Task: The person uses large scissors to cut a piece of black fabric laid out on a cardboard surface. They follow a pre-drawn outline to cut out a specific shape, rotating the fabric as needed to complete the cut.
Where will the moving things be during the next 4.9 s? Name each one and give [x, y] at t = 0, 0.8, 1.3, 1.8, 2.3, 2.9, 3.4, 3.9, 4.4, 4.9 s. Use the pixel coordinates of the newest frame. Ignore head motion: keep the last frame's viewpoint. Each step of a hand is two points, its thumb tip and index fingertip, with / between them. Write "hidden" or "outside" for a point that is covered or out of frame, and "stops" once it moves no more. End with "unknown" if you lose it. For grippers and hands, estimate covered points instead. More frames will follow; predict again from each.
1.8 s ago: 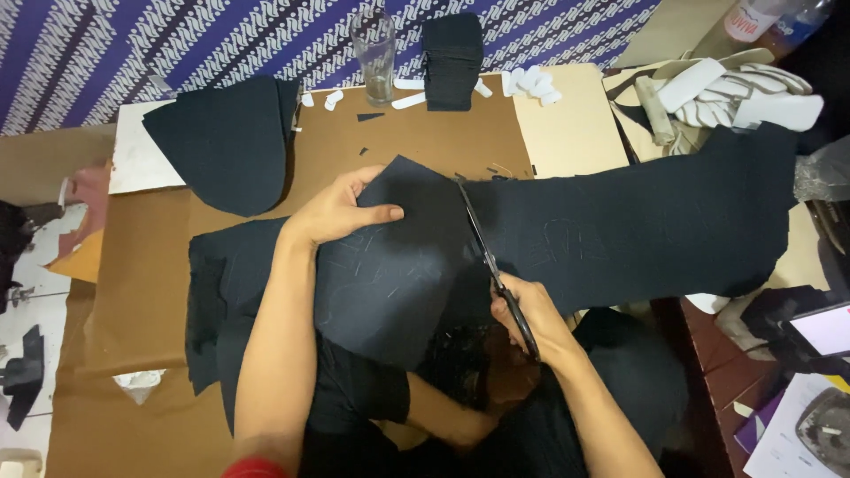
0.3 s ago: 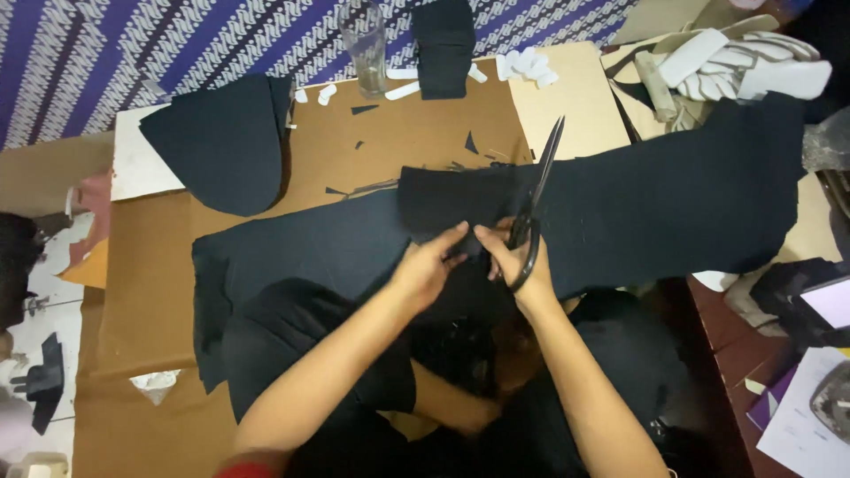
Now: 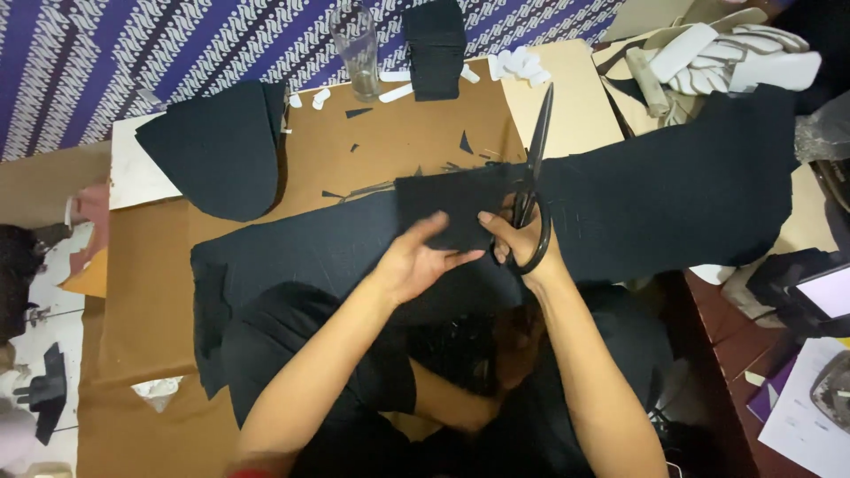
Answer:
large black-handled scissors: [530, 186] [528, 184] [458, 255] [462, 246] [462, 252] [468, 250] [495, 231] [528, 204] [566, 189] [509, 226]
rounded black fabric piece: [458, 232] [440, 221] [397, 198] [411, 204] [404, 198] [406, 198] [413, 196] [428, 186] [447, 196] [403, 153]
left hand: [450, 221]/[460, 205] [460, 219]/[445, 194] [430, 205]/[415, 172] [446, 215]/[432, 189] [434, 215]/[420, 181] [433, 221]/[430, 194] [440, 230]/[439, 195] [400, 202]/[389, 158] [426, 206]/[411, 171] [388, 186]/[368, 150]
right hand: [482, 218]/[496, 219] [480, 211]/[496, 204] [444, 274]/[444, 255] [442, 261]/[444, 235] [455, 271]/[448, 296] [458, 267]/[453, 294] [485, 247]/[466, 272] [474, 246]/[493, 259] [501, 215]/[520, 205] [503, 242]/[475, 241]

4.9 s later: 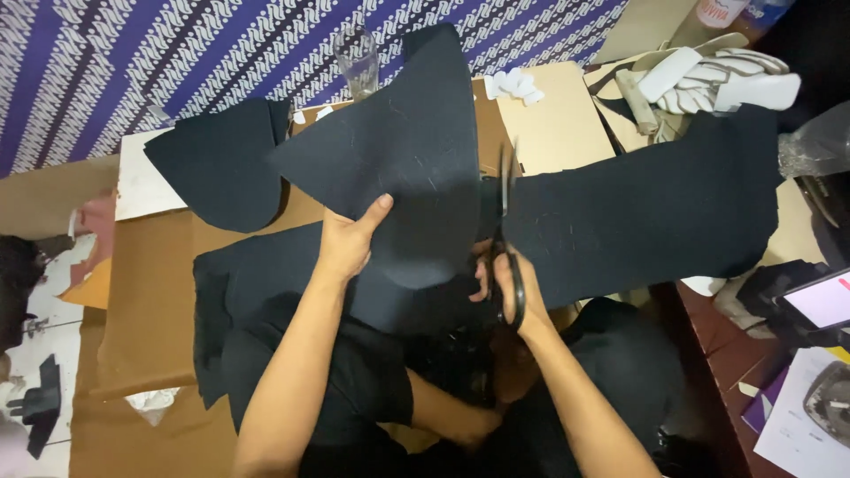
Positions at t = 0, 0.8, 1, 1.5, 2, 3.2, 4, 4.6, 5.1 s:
large black-handled scissors: [503, 236] [498, 241] [497, 238] [504, 233] [510, 237] [548, 227] [441, 273] stops
rounded black fabric piece: [401, 166] [414, 174] [413, 173] [424, 186] [433, 191] [392, 177] [357, 166] [373, 166] [374, 168]
left hand: [387, 198]/[368, 164] [400, 206]/[390, 176] [401, 208]/[389, 176] [408, 219]/[397, 181] [418, 226]/[412, 189] [474, 272]/[452, 258] [404, 201]/[398, 188] [409, 208]/[407, 191] [410, 212]/[404, 194]
right hand: [498, 251]/[471, 251] [487, 260]/[470, 257] [486, 259]/[471, 264] [488, 252]/[477, 276] [494, 254]/[482, 277] [479, 239]/[490, 239] [428, 299]/[426, 305] [433, 293]/[434, 308] [434, 292]/[435, 312]

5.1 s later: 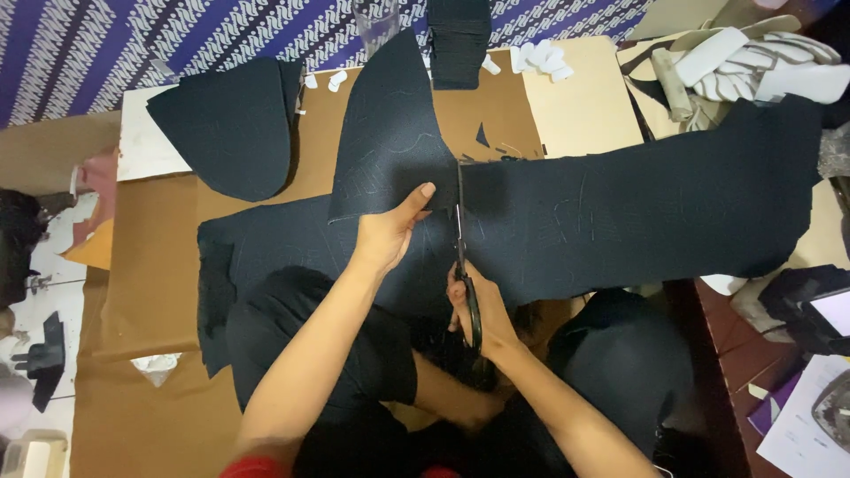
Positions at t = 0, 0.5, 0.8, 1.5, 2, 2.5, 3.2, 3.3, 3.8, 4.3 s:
rounded black fabric piece: [392, 141] [396, 142] [397, 142] [395, 142] [398, 142] [399, 143] [411, 146] [412, 145] [415, 148] [422, 150]
left hand: [427, 191]/[422, 171] [427, 191]/[423, 173] [426, 192]/[425, 173] [431, 193]/[423, 171] [434, 193]/[430, 178] [432, 195]/[429, 179] [435, 197]/[430, 174] [434, 194]/[430, 167] [435, 204]/[431, 176] [441, 207]/[438, 176]
right hand: [449, 277]/[447, 297] [454, 278]/[445, 290] [451, 278]/[445, 290] [444, 282]/[442, 281] [453, 276]/[444, 289] [459, 279]/[448, 298] [453, 277]/[454, 298] [457, 275]/[453, 299] [455, 276]/[458, 301] [463, 271]/[461, 296]

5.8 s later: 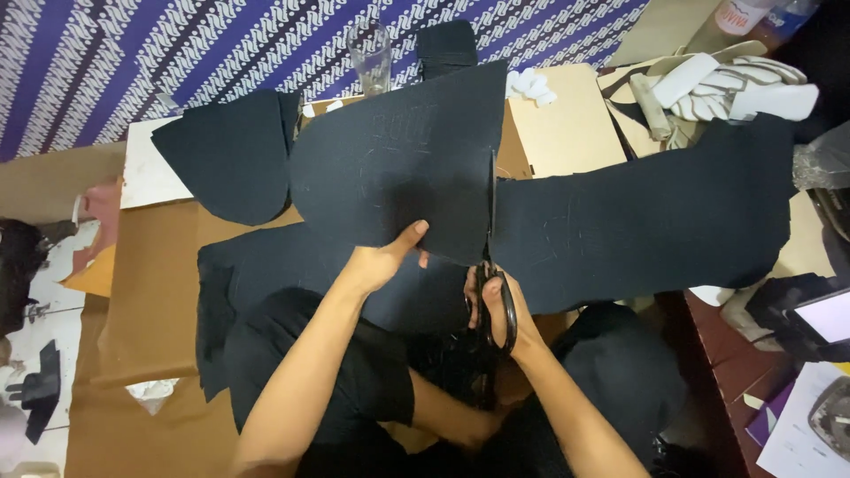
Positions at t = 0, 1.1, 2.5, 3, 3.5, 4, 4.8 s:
large black-handled scissors: [489, 252] [507, 245] [516, 238] [515, 239] [520, 232] [547, 215] [541, 215]
rounded black fabric piece: [409, 162] [428, 185] [443, 191] [444, 189] [436, 187] [454, 202] [449, 198]
left hand: [435, 217]/[431, 245] [452, 236]/[438, 270] [466, 246]/[450, 284] [459, 241]/[451, 260] [444, 235]/[443, 221] [449, 248]/[448, 243] [437, 252]/[434, 257]
right hand: [478, 277]/[466, 296] [493, 255]/[473, 273] [500, 267]/[493, 285] [490, 266]/[489, 290] [512, 255]/[493, 276] [522, 230]/[497, 249] [524, 230]/[500, 265]

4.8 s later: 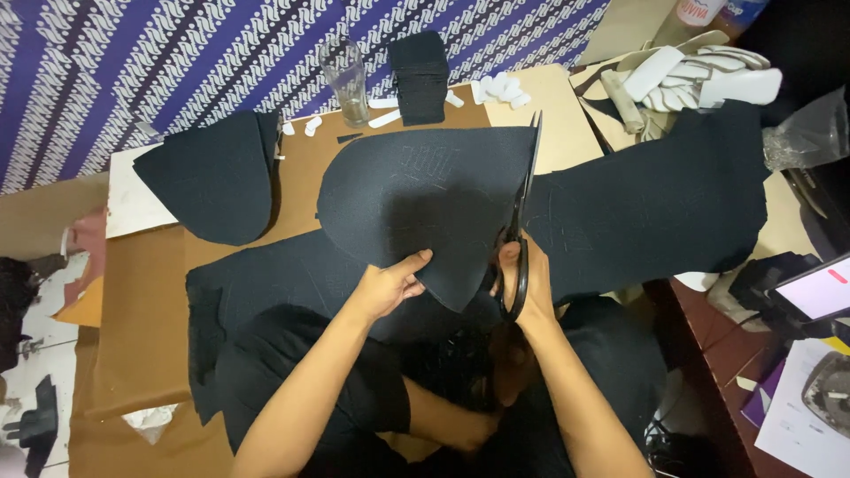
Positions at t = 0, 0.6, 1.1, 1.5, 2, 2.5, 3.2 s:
large black-handled scissors: [519, 216] [521, 218] [523, 217] [524, 215] [523, 216] [536, 207] [589, 199]
rounded black fabric piece: [430, 206] [431, 203] [432, 206] [435, 206] [435, 206] [442, 211] [447, 213]
left hand: [423, 260]/[420, 265] [424, 259]/[419, 268] [422, 263]/[425, 257] [427, 262]/[429, 259] [425, 261]/[427, 259] [393, 235]/[403, 221] [383, 235]/[383, 196]
right hand: [504, 232]/[484, 268] [493, 233]/[481, 272] [506, 235]/[489, 254] [512, 239]/[493, 258] [509, 236]/[500, 268] [481, 248]/[505, 232] [517, 250]/[536, 231]

